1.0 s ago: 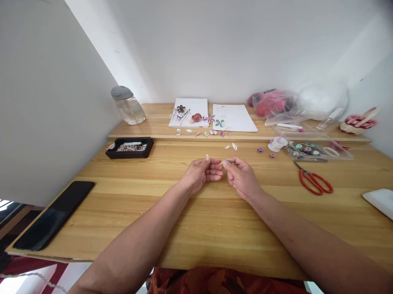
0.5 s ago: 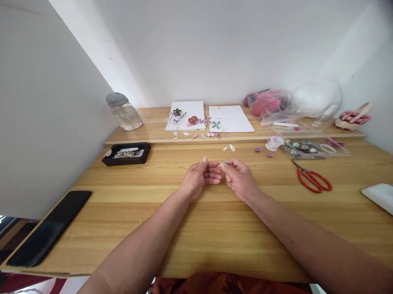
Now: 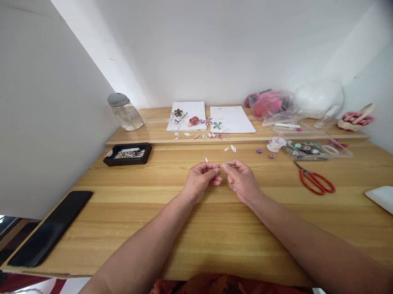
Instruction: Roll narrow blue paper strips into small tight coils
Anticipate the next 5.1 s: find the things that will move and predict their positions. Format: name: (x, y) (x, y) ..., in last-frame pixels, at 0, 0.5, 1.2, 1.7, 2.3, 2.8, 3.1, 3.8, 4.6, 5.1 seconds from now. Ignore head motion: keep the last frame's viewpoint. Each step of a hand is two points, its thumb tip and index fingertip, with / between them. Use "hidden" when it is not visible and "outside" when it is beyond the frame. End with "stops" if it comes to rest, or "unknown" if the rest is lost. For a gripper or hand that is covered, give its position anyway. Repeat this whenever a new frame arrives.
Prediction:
narrow blue paper strip: (226, 165) (224, 166) (221, 167) (221, 168) (218, 164) (221, 173) (226, 176) (223, 175) (216, 164) (215, 169)
left hand: (222, 170)/(219, 168) (222, 168)/(218, 171) (221, 167)/(218, 170) (222, 169)/(218, 170) (217, 163)/(213, 167) (219, 173)/(216, 176) (222, 176)/(220, 178) (220, 175)/(216, 177) (215, 164)/(209, 167) (213, 169)/(210, 171)
right hand: (223, 164)/(228, 169) (221, 165)/(228, 170) (222, 165)/(227, 171) (222, 165)/(228, 171) (217, 172)/(219, 175) (223, 169)/(221, 170) (223, 166)/(223, 169) (222, 169)/(222, 169) (214, 177)/(217, 181) (220, 173)/(221, 176)

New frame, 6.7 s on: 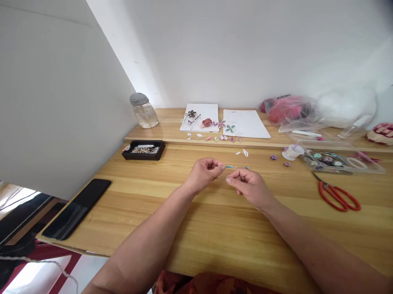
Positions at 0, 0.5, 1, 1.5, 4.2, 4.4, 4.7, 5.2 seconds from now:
narrow blue paper strip: (230, 167) (238, 181) (232, 166) (232, 164) (231, 176) (230, 175) stops
left hand: (227, 166)/(222, 169) (234, 179)/(230, 181) (228, 166)/(224, 168) (227, 164)/(223, 166) unknown
right hand: (227, 178)/(230, 182) (234, 169)/(236, 173) (228, 176)/(232, 181) (228, 177)/(230, 179) (231, 175)/(233, 179) unknown

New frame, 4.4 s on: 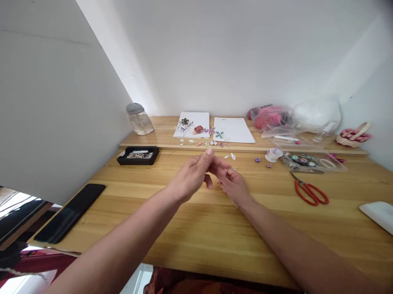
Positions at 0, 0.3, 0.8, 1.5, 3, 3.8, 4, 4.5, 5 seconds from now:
left hand: (219, 155)/(229, 170) (206, 160)/(210, 166) (207, 164)/(217, 172) (216, 176)/(216, 175) (217, 174)/(214, 177) (216, 173)/(214, 177) (216, 173)/(213, 177) (212, 170)/(209, 174) (215, 181)/(214, 183)

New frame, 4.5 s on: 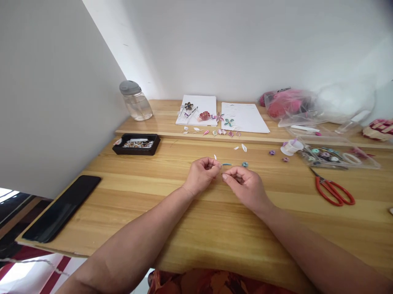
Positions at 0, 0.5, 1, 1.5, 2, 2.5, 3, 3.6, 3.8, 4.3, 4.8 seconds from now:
narrow blue paper strip: (227, 165) (234, 178) (226, 166) (235, 179) (226, 168) (236, 180) (226, 168) (232, 171) (226, 167) (237, 180) (225, 165)
left hand: (224, 165)/(219, 168) (228, 178)/(226, 179) (223, 166)/(219, 169) (231, 178)/(226, 179) (223, 168)/(219, 170) (231, 178)/(227, 180) (223, 168)/(219, 170) (228, 170)/(223, 173) (223, 166)/(219, 168) (231, 179)/(227, 180) (222, 165)/(218, 167)
right hand: (225, 175)/(226, 178) (231, 168)/(231, 170) (226, 178)/(226, 181) (231, 171)/(231, 173) (225, 177)/(226, 180) (231, 171)/(232, 173) (224, 178)/(226, 182) (226, 175)/(229, 177) (223, 178)/(225, 182) (232, 171)/(234, 173) (224, 178)/(224, 180)

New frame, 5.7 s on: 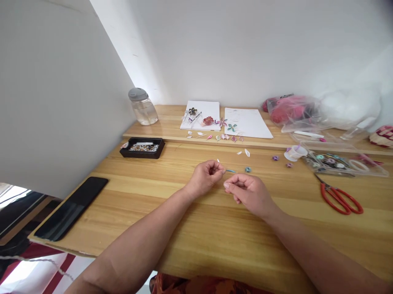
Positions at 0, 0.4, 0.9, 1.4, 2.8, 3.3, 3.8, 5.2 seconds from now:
narrow blue paper strip: (231, 171) (237, 182) (231, 170) (235, 181) (234, 179) (240, 184) (240, 185) (230, 177)
left hand: (227, 171)/(223, 173) (233, 181)/(229, 182) (228, 170)/(224, 172) (233, 181)/(229, 182) (232, 179)/(227, 180) (235, 183)/(230, 184) (235, 184)/(230, 185) (234, 177)/(229, 177)
right hand: (226, 184)/(229, 189) (238, 173)/(239, 176) (228, 181)/(231, 185) (237, 175)/(236, 176) (238, 177)/(235, 177) (236, 176)/(236, 178) (237, 176)/(237, 178) (233, 177)/(231, 179)

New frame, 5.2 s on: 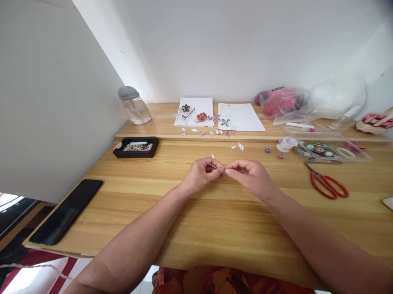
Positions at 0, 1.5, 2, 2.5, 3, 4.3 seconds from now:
narrow blue paper strip: (223, 170) (229, 168) (228, 166) (228, 166) (238, 178) (248, 187)
left hand: (227, 170)/(222, 171) (231, 171)/(229, 171) (228, 168)/(228, 169) (227, 168)/(228, 169) (238, 180)/(237, 182) (248, 193)/(243, 191)
right hand: (226, 170)/(225, 172) (230, 164)/(231, 167) (233, 166)/(231, 166) (236, 169)/(229, 166) (249, 183)/(245, 187) (251, 178)/(253, 180)

